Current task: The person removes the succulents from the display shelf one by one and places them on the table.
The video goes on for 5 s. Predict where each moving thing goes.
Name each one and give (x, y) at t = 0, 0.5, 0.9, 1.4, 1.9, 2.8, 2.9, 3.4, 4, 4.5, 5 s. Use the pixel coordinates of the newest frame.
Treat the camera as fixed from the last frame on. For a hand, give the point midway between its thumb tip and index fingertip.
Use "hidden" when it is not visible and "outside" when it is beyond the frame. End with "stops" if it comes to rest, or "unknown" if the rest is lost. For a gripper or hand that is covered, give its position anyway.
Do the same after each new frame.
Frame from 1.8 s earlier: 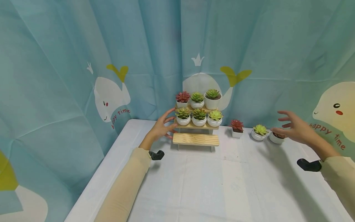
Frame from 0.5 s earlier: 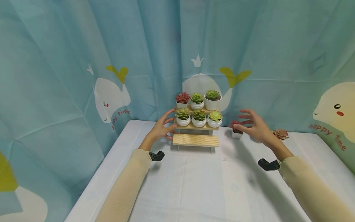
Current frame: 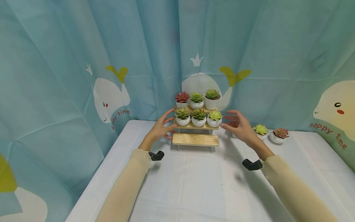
light green succulent in round white pot: (215, 119) (215, 119) (214, 119) (214, 119) (214, 119) (221, 121) (224, 122) (227, 126) (233, 135) (236, 142) (237, 145)
right hand: (224, 118) (217, 119) (216, 119) (216, 119) (216, 119) (223, 122) (225, 123) (230, 127) (235, 135) (239, 142) (240, 146)

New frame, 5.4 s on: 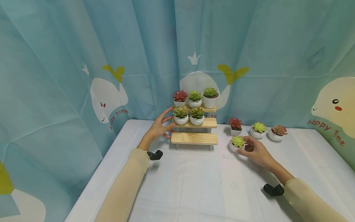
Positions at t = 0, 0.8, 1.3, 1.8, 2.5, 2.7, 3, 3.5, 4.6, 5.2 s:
right hand: (239, 145) (240, 145) (241, 144) (245, 137) (245, 126) (242, 123) (235, 120) (221, 117) (199, 117) unknown

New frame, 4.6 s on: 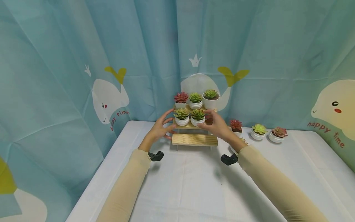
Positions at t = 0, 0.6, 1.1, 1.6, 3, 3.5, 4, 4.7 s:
dark green succulent in round white pot: (197, 118) (197, 118) (197, 118) (197, 118) (218, 121) (234, 122) (250, 126) (260, 134)

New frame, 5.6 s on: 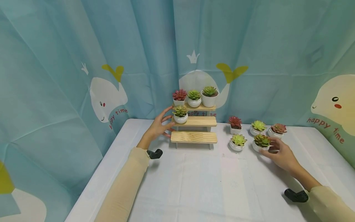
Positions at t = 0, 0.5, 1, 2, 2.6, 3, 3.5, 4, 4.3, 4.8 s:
right hand: (263, 145) (264, 145) (263, 145) (264, 145) (268, 143) (270, 137) (270, 127) (266, 122) (258, 119) (238, 115)

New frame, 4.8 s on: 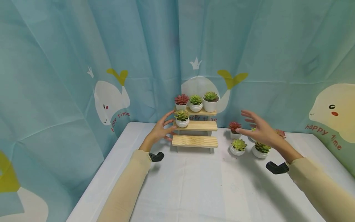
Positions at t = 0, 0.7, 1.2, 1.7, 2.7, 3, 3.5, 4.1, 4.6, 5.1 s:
olive green succulent in round white pot: (182, 118) (182, 118) (182, 118) (182, 118) (182, 118) (182, 118) (183, 119) (186, 118) (193, 118) (205, 121)
right hand: (239, 120) (211, 120) (196, 120) (188, 121) (184, 120) (184, 120) (185, 119) (189, 120) (195, 119) (207, 122)

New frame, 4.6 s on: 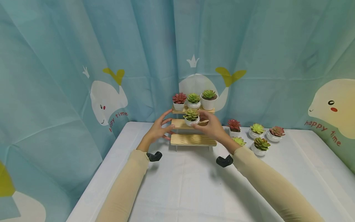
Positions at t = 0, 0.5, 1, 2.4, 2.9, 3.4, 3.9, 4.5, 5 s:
olive green succulent in round white pot: (191, 117) (203, 119) (222, 121) (276, 131) (282, 139) (282, 144) stops
right hand: (193, 118) (205, 120) (225, 122) (281, 133) (284, 141) (286, 147) stops

